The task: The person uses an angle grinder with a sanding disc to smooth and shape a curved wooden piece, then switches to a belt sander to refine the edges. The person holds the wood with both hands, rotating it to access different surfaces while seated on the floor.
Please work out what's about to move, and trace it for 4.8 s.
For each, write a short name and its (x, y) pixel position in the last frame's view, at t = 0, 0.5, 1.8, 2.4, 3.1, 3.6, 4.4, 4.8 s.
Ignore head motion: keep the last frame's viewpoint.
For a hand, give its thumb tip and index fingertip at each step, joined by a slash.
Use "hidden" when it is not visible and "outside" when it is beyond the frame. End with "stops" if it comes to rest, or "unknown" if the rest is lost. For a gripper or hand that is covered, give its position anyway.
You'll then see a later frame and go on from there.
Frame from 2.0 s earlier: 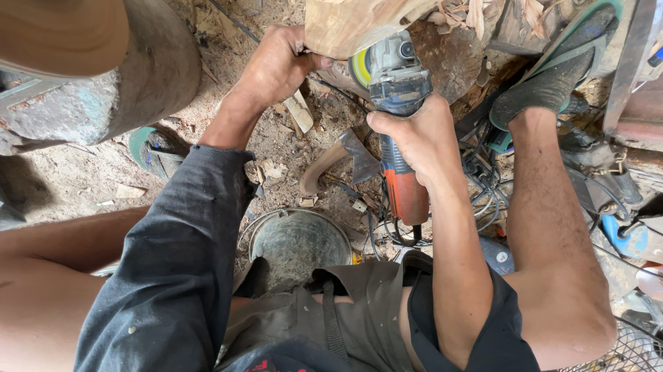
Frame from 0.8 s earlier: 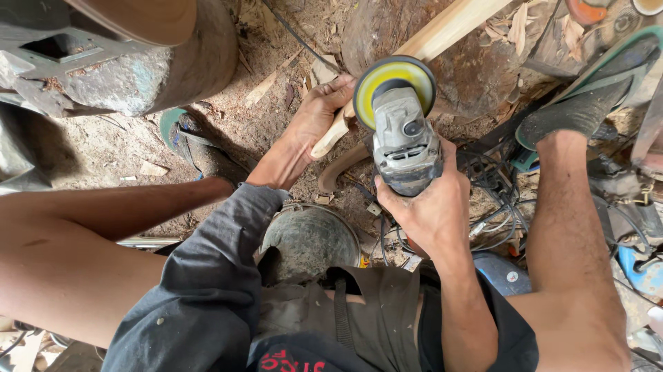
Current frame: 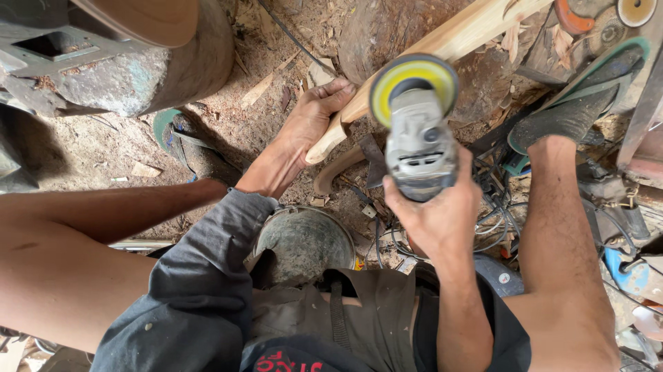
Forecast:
angle grinder with orange and black body: (420, 150) (511, 164) (440, 165) (441, 166) (485, 154) (482, 146) (307, 102) (276, 74)
light curved wooden piece: (440, 46) (387, 50) (565, 63) (556, 122) outside outside outside outside
left hand: (348, 90)/(358, 90) (335, 85)/(352, 84) (372, 103)/(376, 93) (374, 111)/(377, 104) (372, 71)/(365, 53) (422, 229)/(443, 205) (317, 175)/(298, 139) (293, 126)/(268, 104)
right hand: (389, 183)/(438, 140) (472, 166)/(504, 141) (408, 172)/(421, 147) (410, 175)/(421, 147) (476, 145)/(472, 138) (486, 137)/(468, 126) (370, 117)/(391, 103) (360, 112)/(377, 91)

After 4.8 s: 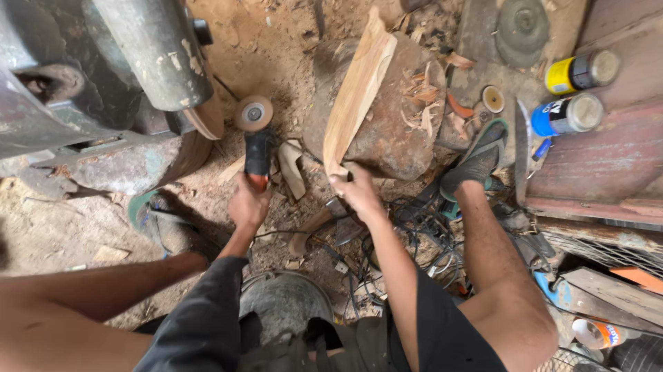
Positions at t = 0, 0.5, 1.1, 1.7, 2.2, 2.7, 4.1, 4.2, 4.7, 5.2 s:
angle grinder with orange and black body: (256, 148) (249, 158) (248, 144) (242, 124) (247, 155) stops
light curved wooden piece: (357, 88) (390, 94) (436, 135) (405, 129) (372, 203) (318, 247) (297, 236) (290, 224) (310, 276) (292, 212)
darker curved wooden piece: hidden hidden hidden hidden hidden (461, 123) (418, 219) (502, 228) (372, 251) (335, 208)
left hand: (271, 190)/(248, 173) (257, 196)/(227, 179) (271, 191)/(241, 167) (265, 174)/(239, 159) (346, 195)/(361, 175) (316, 230)/(318, 224) (295, 208)/(299, 181) (275, 192)/(287, 178) (338, 287)/(349, 251) (277, 210)/(297, 194)
right hand: (332, 175)/(342, 158) (352, 194)/(351, 181) (388, 222)/(385, 211) (380, 245)/(377, 235) (470, 184)/(450, 191) (441, 171)/(442, 163) (450, 291)/(459, 278) (534, 279)/(533, 274) (411, 202)/(412, 183) (358, 250)/(365, 232)

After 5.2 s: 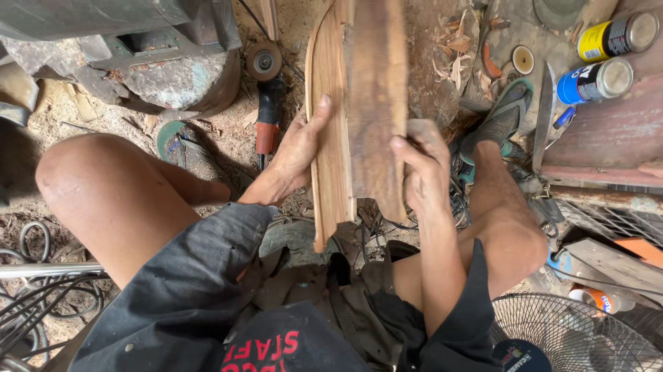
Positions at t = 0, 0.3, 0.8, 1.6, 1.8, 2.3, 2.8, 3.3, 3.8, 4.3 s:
light curved wooden piece: (328, 119) (327, 115) (314, 100) (321, 123) (321, 125) (326, 131) (336, 124) (341, 137) (363, 94) (379, 85)
darker curved wooden piece: (377, 103) (345, 119) (343, 122) (333, 122) (332, 125) (334, 127) (355, 190) (364, 174) (366, 113) (368, 25)
left hand: (324, 100)/(334, 101) (324, 87)/(346, 95) (329, 80)/(346, 81) (321, 84)/(332, 87) (322, 86)/(333, 89) (316, 84)/(323, 92) (335, 107)/(330, 105) (336, 116)/(321, 107) (360, 113)/(342, 67) (379, 127)/(343, 63)
right hand: (395, 143)/(400, 130) (336, 164)/(346, 158) (350, 152)/(366, 114) (330, 157)/(344, 120) (333, 149)/(343, 116) (335, 142)/(340, 115) (399, 148)/(382, 132) (353, 185)/(373, 150) (345, 181)/(365, 149) (343, 194)/(345, 160)

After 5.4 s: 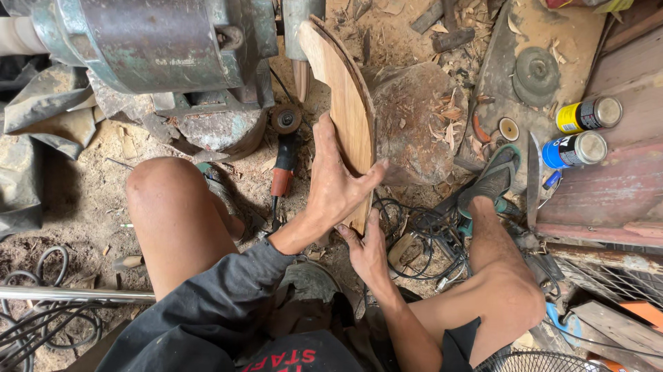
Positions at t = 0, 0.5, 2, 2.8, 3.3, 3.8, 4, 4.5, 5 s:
light curved wooden piece: (349, 119) (351, 114) (387, 133) (382, 163) (378, 176) (349, 160) (330, 179) (354, 212) (354, 212)
darker curved wooden piece: (368, 103) (368, 100) (379, 118) (360, 138) (349, 180) (341, 214) (402, 148) (421, 117) (396, 82)
left hand: (386, 165)/(331, 107) (388, 163)/(331, 106) (384, 169)/(374, 152) (374, 173)/(376, 175) (360, 168)/(375, 178) (366, 187)/(343, 164) (358, 198)/(329, 176) (259, 136)/(256, 113) (248, 147)/(227, 107)
right hand: (342, 228)/(361, 204) (341, 227)/(356, 207) (349, 248)/(344, 221) (359, 232)/(361, 203) (402, 210)/(371, 196) (355, 202)/(361, 189) (383, 184)/(400, 175) (443, 130)/(401, 126) (429, 74)/(381, 79)

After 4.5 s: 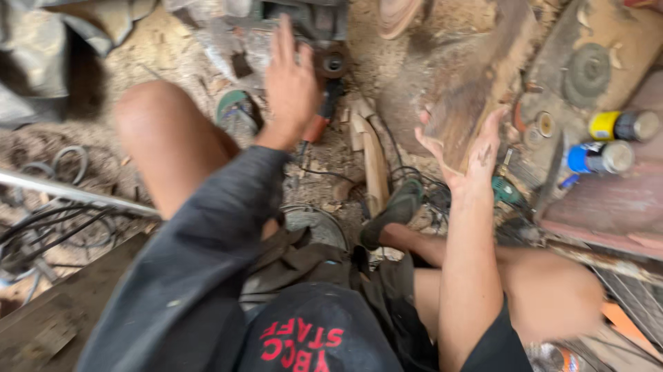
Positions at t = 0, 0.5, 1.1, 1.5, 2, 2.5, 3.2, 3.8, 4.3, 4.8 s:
darker curved wooden piece: (482, 88) (474, 41) (444, 61) (438, 70) (429, 80) (389, 132) (358, 142) (354, 125) (358, 142) (402, 115)
left hand: (295, 80)/(297, 52) (284, 89)/(269, 38) (282, 89)/(282, 40) (317, 126)/(305, 118) (424, 159)/(392, 104) (367, 158)/(368, 147) (346, 148)/(348, 143) (352, 92)/(369, 104) (353, 138)/(368, 150) (414, 140)/(417, 144)
right hand: (503, 106)/(455, 94) (518, 37)/(456, 35) (478, 82)/(426, 77) (454, 95)/(423, 96) (467, 124)/(457, 98) (443, 60)/(421, 43) (383, 48)/(372, 39) (363, 20)/(354, 41) (383, 41)/(383, 26) (403, 40)/(405, 24)

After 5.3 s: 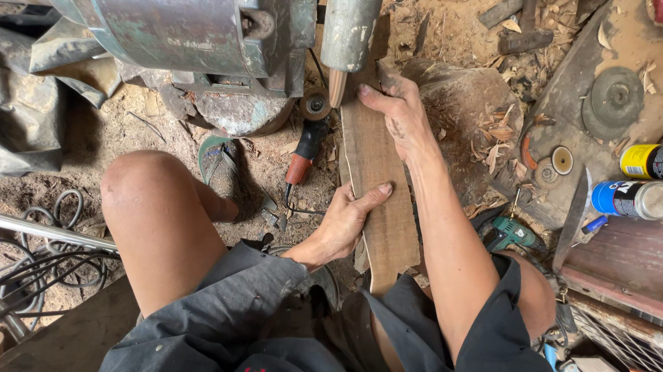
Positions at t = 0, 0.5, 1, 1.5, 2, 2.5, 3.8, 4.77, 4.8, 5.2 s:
darker curved wooden piece: (375, 160) (376, 150) (374, 130) (369, 125) (365, 130) (387, 199) (341, 185) (360, 189) (357, 186) (350, 143)
left hand: (386, 188)/(392, 178) (385, 176)/(391, 172) (380, 164)/(384, 163) (368, 133)/(377, 138) (354, 136)/(375, 143) (364, 223)/(366, 208) (330, 180)/(345, 190) (348, 176)/(356, 160) (346, 172)/(355, 157) (335, 138)/(348, 128)
right hand: (359, 90)/(357, 70) (365, 77)/(378, 56) (376, 60)/(400, 38) (373, 52)/(389, 19) (379, 64)/(391, 37) (429, 123)/(413, 101) (350, 77)/(342, 76) (381, 128)/(364, 114) (378, 123)/(361, 111) (367, 83)/(357, 71)

